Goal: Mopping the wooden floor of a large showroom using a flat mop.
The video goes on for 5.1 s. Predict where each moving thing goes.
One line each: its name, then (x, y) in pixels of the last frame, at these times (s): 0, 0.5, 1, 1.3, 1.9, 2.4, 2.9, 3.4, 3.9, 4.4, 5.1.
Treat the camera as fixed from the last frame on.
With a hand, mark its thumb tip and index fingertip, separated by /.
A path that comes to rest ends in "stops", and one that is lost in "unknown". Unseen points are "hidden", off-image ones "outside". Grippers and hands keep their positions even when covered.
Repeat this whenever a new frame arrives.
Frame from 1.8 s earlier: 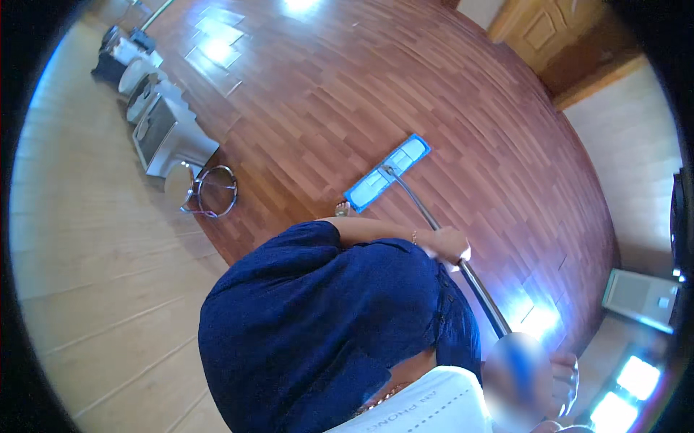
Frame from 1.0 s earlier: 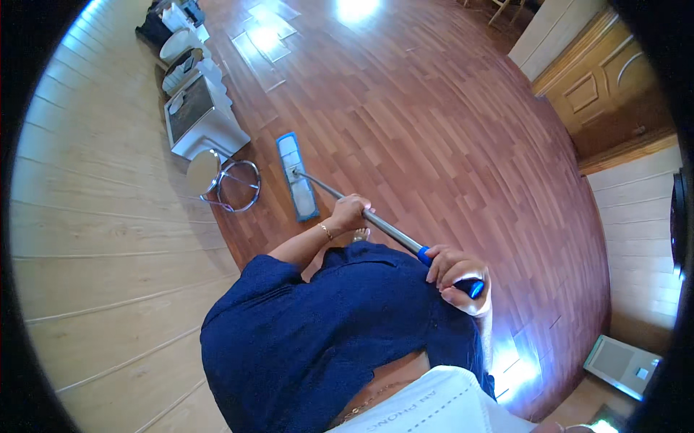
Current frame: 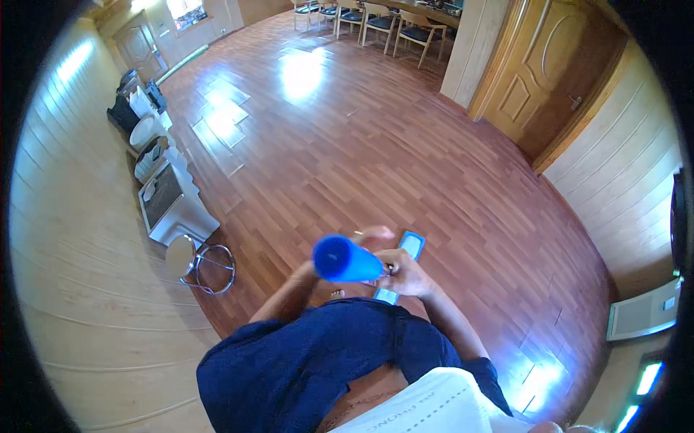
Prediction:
blue flat mop with metal handle: (395, 265) (421, 246) (486, 301) (492, 354) (476, 392) (519, 374) (532, 318) (465, 261) (510, 293) (533, 342) (528, 316)
left hand: (370, 287)/(382, 246) (173, 236)/(155, 194) (373, 229)/(391, 222) (461, 277)/(459, 277) (487, 332)/(488, 330) (491, 372)/(496, 366) (504, 368)/(509, 355) (437, 400)/(441, 390) (426, 366)/(449, 335) (497, 359)/(500, 353) (489, 351)/(494, 344)
right hand: (373, 282)/(371, 271) (336, 274)/(338, 271) (412, 293)/(414, 291) (436, 329)/(438, 330) (429, 363)/(429, 365) (478, 360)/(485, 364) (474, 309)/(479, 315) (382, 282)/(380, 275) (427, 296)/(431, 292) (486, 338)/(496, 340) (482, 318)/(488, 319)

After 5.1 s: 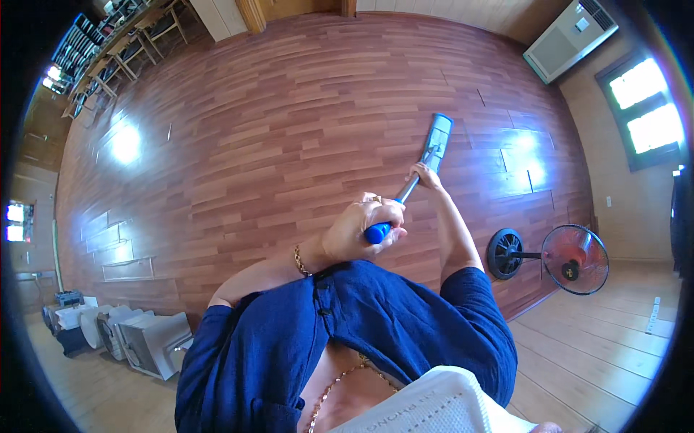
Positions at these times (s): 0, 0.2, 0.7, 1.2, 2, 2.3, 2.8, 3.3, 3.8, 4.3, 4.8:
blue flat mop with metal handle: (435, 149) (384, 141) (233, 231) (216, 271) (199, 291) (193, 328) (213, 356) (219, 284) (282, 210) (221, 194) (158, 205)
left hand: (402, 240)/(398, 230) (363, 222)/(356, 222) (326, 349)/(292, 355) (363, 304)/(352, 284) (298, 234)/(290, 244) (265, 261)/(264, 272) (264, 291)/(266, 300) (312, 238)/(305, 250) (403, 228)/(399, 225) (337, 200)/(333, 199) (235, 181)/(228, 188)
right hand: (405, 180)/(411, 177) (371, 174)/(371, 170) (263, 255)/(270, 247) (366, 288)/(357, 280) (357, 329)/(349, 296) (299, 337)/(293, 321) (280, 339)/(297, 320) (396, 346)/(394, 329) (505, 351)/(506, 332) (408, 258)/(405, 250) (228, 210)/(227, 204)

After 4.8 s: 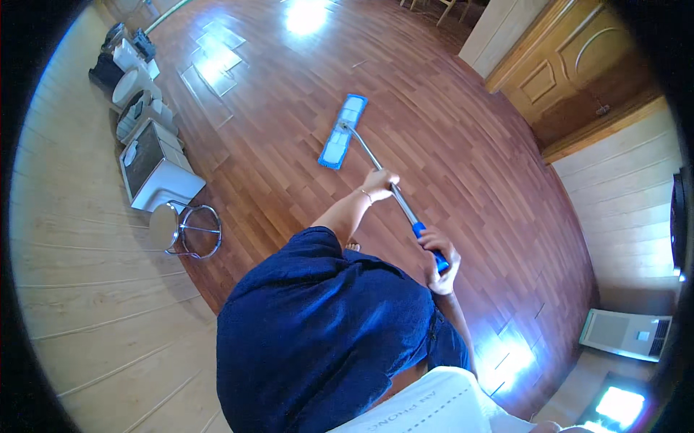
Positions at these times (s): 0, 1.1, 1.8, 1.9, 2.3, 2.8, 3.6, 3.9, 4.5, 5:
blue flat mop with metal handle: (343, 130) (258, 167) (475, 201) (494, 225) (517, 299) (525, 263) (456, 128) (419, 114) (380, 157) (472, 179)
left hand: (398, 190)/(388, 187) (341, 192)/(329, 198) (461, 287)/(460, 282) (466, 311)/(468, 307) (464, 376)/(467, 375) (485, 338)/(487, 339) (471, 197)/(464, 193) (440, 174)/(430, 171) (415, 203)/(404, 206) (478, 255)/(469, 250)
right hand: (425, 256)/(427, 249) (428, 217)/(422, 225) (529, 397)/(530, 379) (518, 426)/(527, 402) outside (525, 412)/(530, 405) (525, 241)/(526, 242) (501, 220)/(504, 217) (506, 253)/(507, 254) (538, 340)/(545, 326)

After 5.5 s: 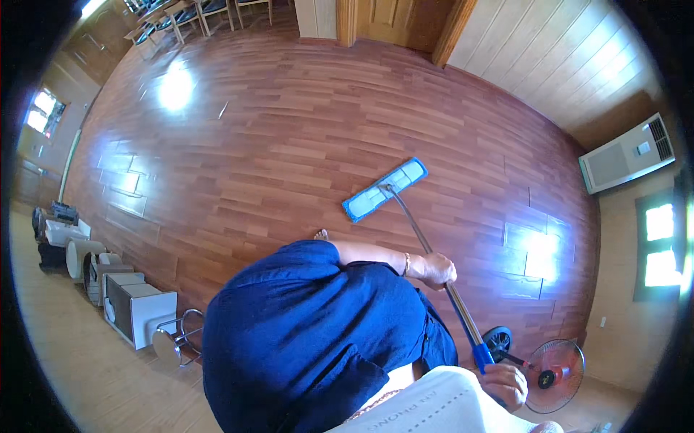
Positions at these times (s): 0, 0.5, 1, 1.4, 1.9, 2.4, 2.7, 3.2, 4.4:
blue flat mop with metal handle: (386, 189) (339, 140) (248, 106) (199, 138) (187, 198) (254, 172) (318, 145) (338, 139) (347, 134)
left hand: (440, 284)/(441, 281) (412, 218)/(408, 216) (307, 147)/(303, 148) (268, 157)/(258, 160) (257, 192)/(249, 200) (330, 177)/(320, 185) (359, 177)/(348, 163) (151, 388)/(420, 113) (146, 188)/(122, 183)
right hand: (474, 388)/(488, 383) (460, 284)/(460, 283) (314, 180)/(310, 175) (272, 173)/(265, 163) (265, 205)/(269, 197) (356, 250)/(358, 206) (353, 273)/(346, 225) (324, 164)/(329, 161) (286, 202)/(289, 196)

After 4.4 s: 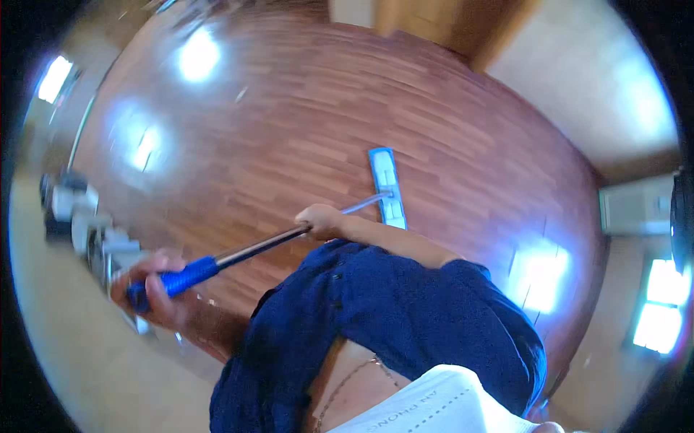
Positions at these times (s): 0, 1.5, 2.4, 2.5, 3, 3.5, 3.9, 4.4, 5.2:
blue flat mop with metal handle: (388, 193) (536, 282) (454, 180) (438, 185) (476, 162) (522, 158) (523, 179) (523, 147) (456, 65)
left hand: (149, 273)/(122, 261) (491, 255)/(499, 254) (487, 363)/(498, 356) (492, 372)/(492, 360) (478, 359)/(476, 330) (502, 202)/(506, 180) (492, 173)/(499, 164) (512, 144)/(512, 138) (526, 111)/(523, 98)
right hand: (306, 234)/(310, 227) (476, 249)/(478, 258) (380, 228)/(378, 222) (372, 238)/(372, 230) (397, 215)/(397, 211) (475, 180)/(483, 185) (486, 193)/(492, 197) (488, 164)/(496, 166) (419, 125)/(426, 120)

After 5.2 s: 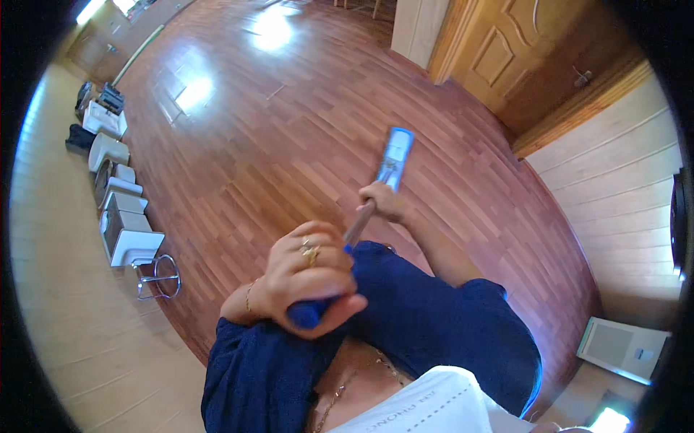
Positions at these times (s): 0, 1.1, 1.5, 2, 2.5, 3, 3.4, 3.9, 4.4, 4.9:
blue flat mop with metal handle: (391, 166) (456, 169) (519, 191) (514, 182) (434, 122) (322, 139) (261, 201) (291, 191) (348, 182) (389, 262)
left hand: (362, 301)/(353, 290) (375, 251)/(367, 240) (471, 231)/(476, 222) (482, 250)/(481, 244) (438, 224)/(437, 215) (390, 228)/(381, 228) (375, 252)/(355, 251) (290, 329)/(267, 322) (281, 295)/(272, 283) (281, 290)/(280, 277)
right hand: (356, 210)/(368, 205) (392, 199)/(392, 196) (463, 204)/(476, 195) (477, 201)/(478, 200) (417, 151)/(413, 159) (337, 178)/(336, 178) (304, 220)/(299, 216) (286, 235)/(291, 229) (330, 213)/(342, 212) (369, 243)/(378, 246)

